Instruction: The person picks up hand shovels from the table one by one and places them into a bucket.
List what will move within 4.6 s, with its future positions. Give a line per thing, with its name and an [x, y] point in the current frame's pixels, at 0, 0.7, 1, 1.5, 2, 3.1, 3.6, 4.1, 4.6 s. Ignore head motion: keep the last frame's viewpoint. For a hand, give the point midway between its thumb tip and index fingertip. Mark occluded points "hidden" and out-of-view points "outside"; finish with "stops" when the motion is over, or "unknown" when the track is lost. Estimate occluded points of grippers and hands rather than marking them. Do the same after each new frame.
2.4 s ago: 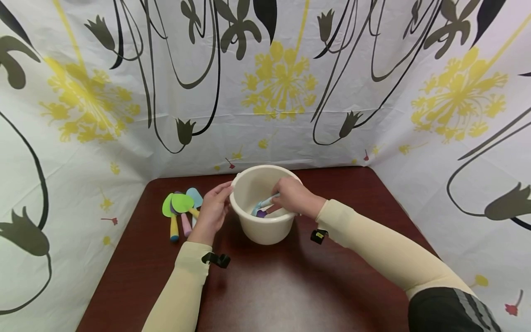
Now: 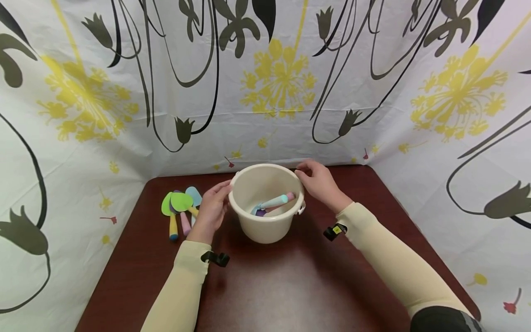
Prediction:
left hand: [238, 182] [238, 182] [238, 182] [237, 182] [238, 182] [229, 186] [209, 198] [204, 206] [205, 211]

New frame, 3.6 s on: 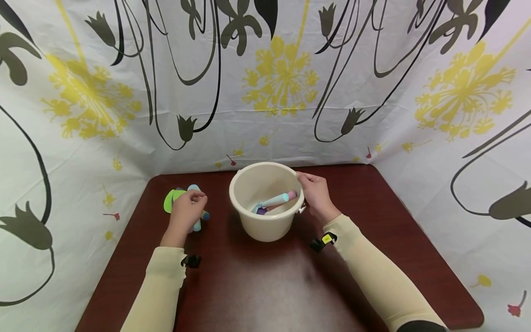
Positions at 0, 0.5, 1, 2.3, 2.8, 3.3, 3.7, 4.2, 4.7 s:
green toy shovel with yellow handle: [179, 195] [179, 195] [179, 195] [191, 201] [189, 200] [188, 198] stops
left hand: [210, 196] [205, 203] [206, 209] [202, 216] [199, 213] [189, 209] [182, 200] [178, 195] [177, 191]

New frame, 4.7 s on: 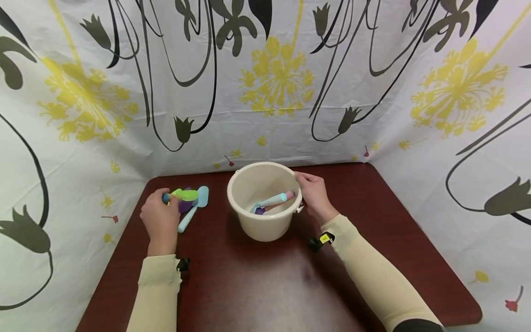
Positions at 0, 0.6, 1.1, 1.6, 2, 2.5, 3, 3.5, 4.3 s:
green toy shovel with yellow handle: [180, 195] [182, 189] [184, 183] [188, 172] [202, 167] [221, 169] [229, 172] [232, 175] [239, 182]
left hand: [175, 192] [174, 184] [175, 178] [175, 170] [187, 164] [208, 162] [222, 162] [232, 160] [247, 163]

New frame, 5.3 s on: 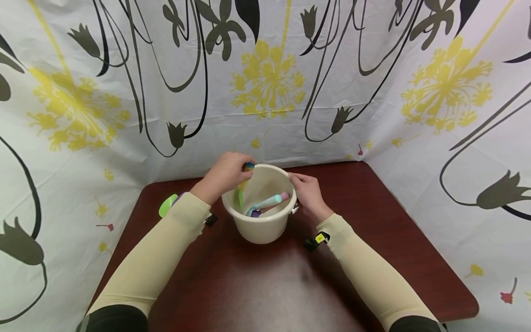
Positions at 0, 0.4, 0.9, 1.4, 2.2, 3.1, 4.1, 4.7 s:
green toy shovel with yellow handle: [241, 189] [243, 189] [245, 193] [246, 195] [247, 195] [248, 195] [260, 198] [260, 198]
left hand: [260, 169] [264, 169] [268, 174] [269, 177] [268, 175] [271, 174] [268, 172] [234, 164]

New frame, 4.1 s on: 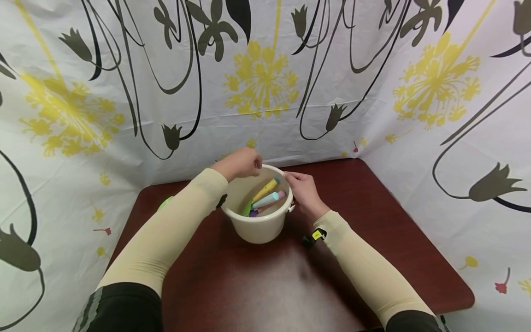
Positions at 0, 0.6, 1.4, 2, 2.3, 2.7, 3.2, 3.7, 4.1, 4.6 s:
left hand: [264, 171] [230, 164] [180, 202] [170, 224] [178, 229] [181, 230] [182, 231] [182, 233] [182, 228] [184, 224]

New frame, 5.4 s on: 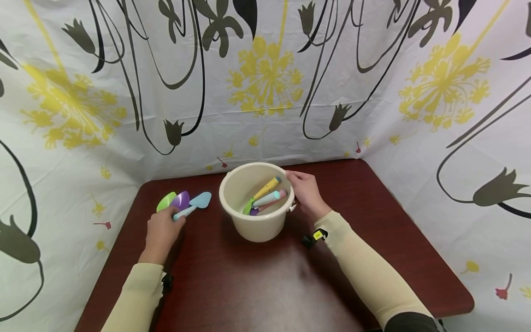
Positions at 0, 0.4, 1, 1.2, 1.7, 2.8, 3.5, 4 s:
light blue toy shovel: [193, 207] [192, 208] [190, 206] [189, 205] [188, 204] [186, 204] [183, 207] [180, 206]
left hand: [187, 215] [184, 213] [181, 206] [180, 204] [180, 199] [178, 194] [176, 190] [177, 187]

